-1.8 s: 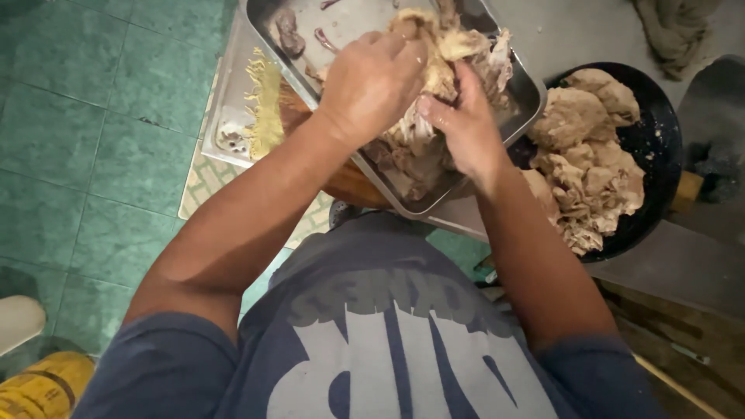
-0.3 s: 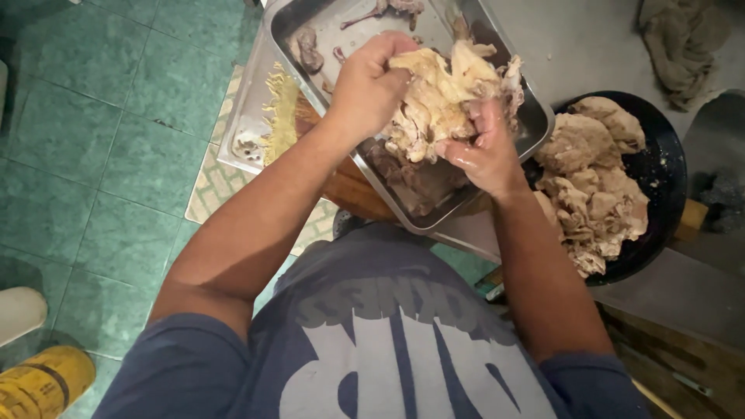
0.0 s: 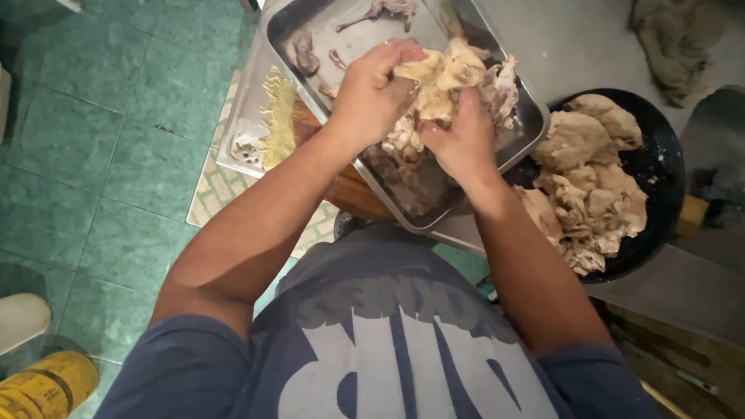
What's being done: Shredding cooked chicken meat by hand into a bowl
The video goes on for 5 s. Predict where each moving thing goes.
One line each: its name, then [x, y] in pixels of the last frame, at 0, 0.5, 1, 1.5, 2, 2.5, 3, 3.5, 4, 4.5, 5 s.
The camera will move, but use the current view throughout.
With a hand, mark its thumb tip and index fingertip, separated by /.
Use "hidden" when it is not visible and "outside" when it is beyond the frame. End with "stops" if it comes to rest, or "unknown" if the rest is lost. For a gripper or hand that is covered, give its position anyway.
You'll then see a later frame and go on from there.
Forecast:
large cooked chicken piece: [428, 102] [412, 115] [412, 105] [422, 127] [402, 125] [381, 111] stops
yellow chicken skin: [426, 70] [382, 41] [344, 9] [391, 44] stops
small bony chicken piece: hidden hidden hidden hidden hidden [509, 140] [551, 178] [552, 177] [565, 182] stops
left hand: [401, 84]/[426, 61] [363, 49]/[383, 27] [335, 18]/[354, 21] [417, 119]/[435, 108] [389, 103]/[381, 85] [523, 112]/[515, 113] [547, 175]/[555, 158] [536, 181]/[542, 167] [578, 190]/[594, 173] [564, 188]/[596, 183] [573, 189]/[588, 180]
right hand: [424, 124]/[442, 93] [416, 104]/[445, 70] [418, 122]/[449, 61] [423, 146]/[435, 104] [409, 143]/[414, 92] [507, 151]/[514, 136] [557, 188]/[565, 175] [560, 187]/[566, 168] [561, 183]/[560, 178] [565, 190]/[566, 178] [559, 188]/[560, 188]

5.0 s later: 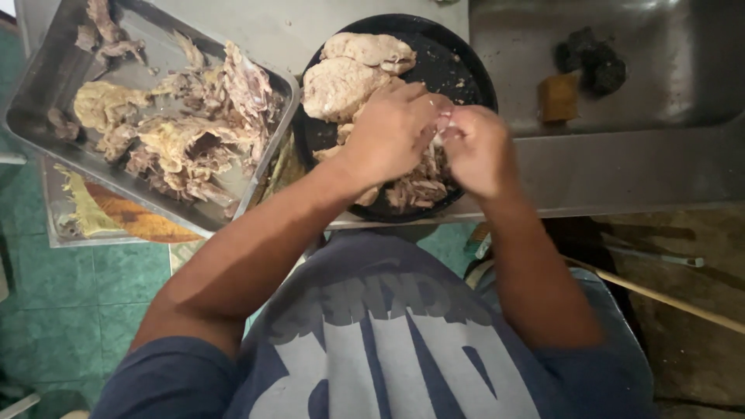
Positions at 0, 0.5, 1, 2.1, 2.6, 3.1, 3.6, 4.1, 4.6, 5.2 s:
small bony chicken piece: [442, 123] [446, 121] [441, 119] [447, 121] [485, 118] [464, 105] [451, 113] [447, 107] [439, 109] [437, 116]
left hand: [443, 126]/[451, 110] [413, 104]/[418, 110] [442, 118]/[446, 112] [432, 124]/[438, 108] [411, 103]/[421, 77] [446, 121]/[455, 99] [418, 116]/[439, 106] [412, 106]/[423, 83] [419, 108]/[428, 98] [412, 113]/[428, 108]
right hand: [446, 127]/[448, 126] [466, 114]/[458, 105] [462, 118]/[453, 111] [477, 102]/[467, 105] [485, 100]/[486, 108] [455, 108]/[462, 109] [453, 116]/[459, 111] [446, 116]/[455, 121] [439, 114]/[433, 103] [447, 123]/[437, 119]

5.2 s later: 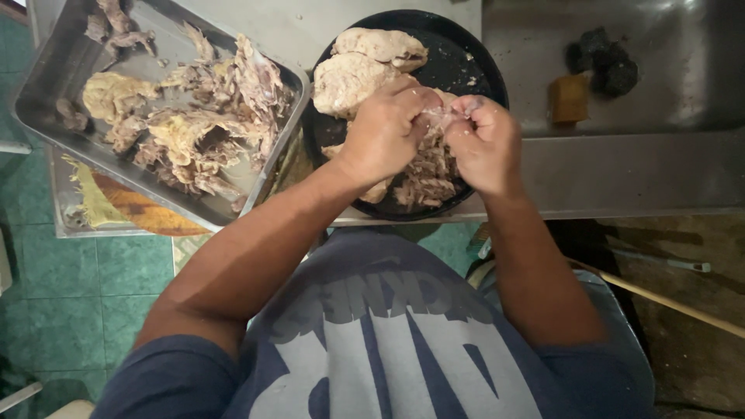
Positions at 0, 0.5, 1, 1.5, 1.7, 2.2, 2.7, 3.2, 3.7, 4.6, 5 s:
large cooked chicken piece: [191, 143] [191, 143] [191, 143] [191, 143] [191, 143] [191, 143] [191, 143] [191, 143] [300, 152] [319, 141] [303, 142]
small bony chicken piece: [445, 114] [439, 110] [433, 109] [434, 113] [433, 107] [497, 104] hidden hidden hidden hidden hidden
left hand: [420, 111]/[436, 106] [424, 102]/[439, 102] [424, 105]/[435, 93] [428, 108]/[437, 105] [432, 108]/[429, 96] [324, 185]/[308, 176] [121, 295]/[142, 276] [155, 175]/[159, 166] [215, 140]/[214, 133] [288, 137]/[284, 125] [275, 135]/[269, 114]
right hand: [454, 122]/[445, 118] [445, 115]/[444, 125] [437, 119]/[435, 103] [440, 114]/[439, 112] [445, 113]/[449, 103] [489, 102]/[508, 116] [432, 80]/[433, 111] [227, 69]/[240, 52] [323, 167]/[315, 128] [342, 143]/[326, 118] [314, 150]/[296, 123]

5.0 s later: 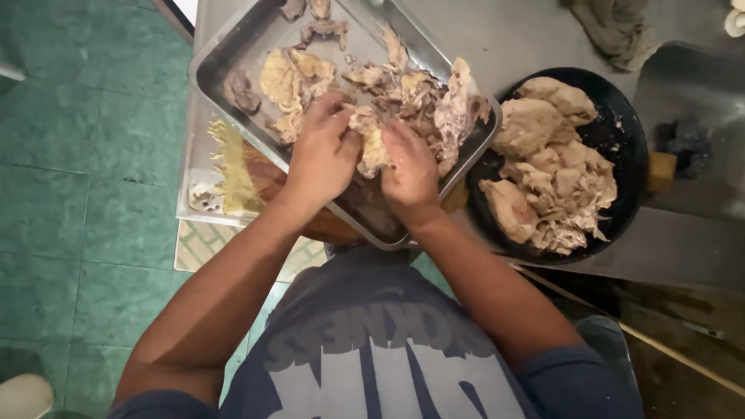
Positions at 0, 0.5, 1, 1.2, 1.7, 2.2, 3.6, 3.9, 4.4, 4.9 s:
large cooked chicken piece: [370, 142] [372, 138] [387, 138] [390, 135] [387, 140] [378, 129] [386, 129] [408, 136] [418, 136] [434, 127]
left hand: [355, 130]/[354, 108] [386, 154]/[361, 132] [371, 166]/[377, 154] [363, 153]/[368, 123] [376, 152]/[374, 149] [378, 133]/[357, 114] [372, 135]/[365, 97] [376, 155]/[379, 112] [374, 156]/[365, 142] [359, 124]/[381, 130]
right hand: [384, 152]/[378, 123] [379, 158]/[384, 119] [413, 151]/[397, 116] [419, 153]/[414, 120] [403, 145]/[390, 118] [379, 161]/[396, 107] [369, 176]/[374, 123] [399, 137]/[425, 92] [405, 131]/[427, 96] [423, 122]/[452, 91]

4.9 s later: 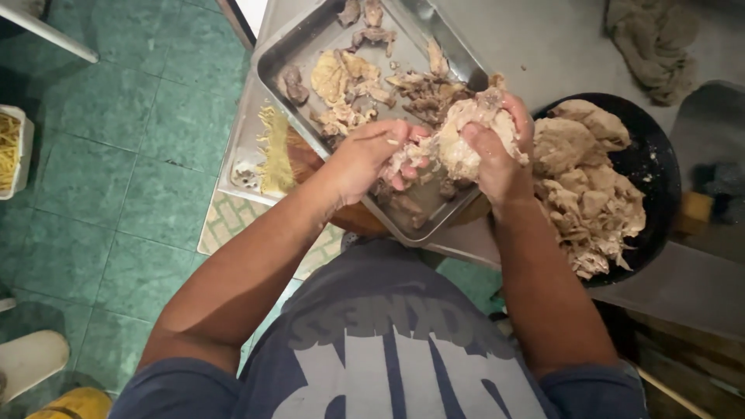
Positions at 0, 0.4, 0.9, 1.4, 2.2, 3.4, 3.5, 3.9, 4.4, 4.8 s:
large cooked chicken piece: [477, 134] [473, 131] [489, 124] [494, 125] [561, 122] [594, 192] [597, 190] [582, 187] [578, 189] [553, 203]
left hand: [404, 121]/[423, 130] [414, 149]/[422, 148] [408, 148]/[421, 130] [388, 134]/[404, 119] [396, 140]/[400, 118] [545, 184]/[545, 170] [536, 179]/[523, 171] [508, 168]/[485, 160] [540, 251]/[543, 242] [493, 356]/[494, 354]
right hand: [465, 128]/[497, 102] [464, 124]/[489, 98] [481, 116]/[514, 100] [485, 121]/[515, 102] [586, 118]/[567, 96] [596, 185]/[626, 166] [596, 185]/[627, 166] [576, 177]/[618, 160] [575, 185]/[607, 160] [562, 196]/[581, 165]

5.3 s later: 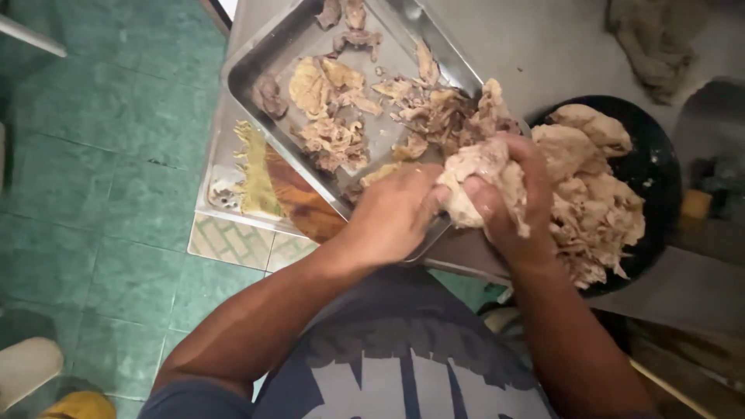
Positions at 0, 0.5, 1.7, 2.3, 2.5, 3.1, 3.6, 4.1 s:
large cooked chicken piece: [483, 180] [473, 175] [565, 194] [591, 199] [604, 190] [592, 198] [600, 184] [564, 168]
left hand: [449, 195]/[443, 172] [407, 152]/[402, 146] [549, 181]/[556, 166] [567, 183]/[568, 173] [554, 179]/[567, 174] [569, 200]/[564, 171] [484, 159]/[498, 145] [545, 201]/[542, 153]
right hand: [475, 179]/[489, 151] [458, 172]/[474, 136] [560, 203]/[574, 161] [604, 186]/[607, 168] [624, 181]/[623, 167] [624, 217]/[610, 161] [618, 177]/[626, 156] [543, 169]/[608, 133]

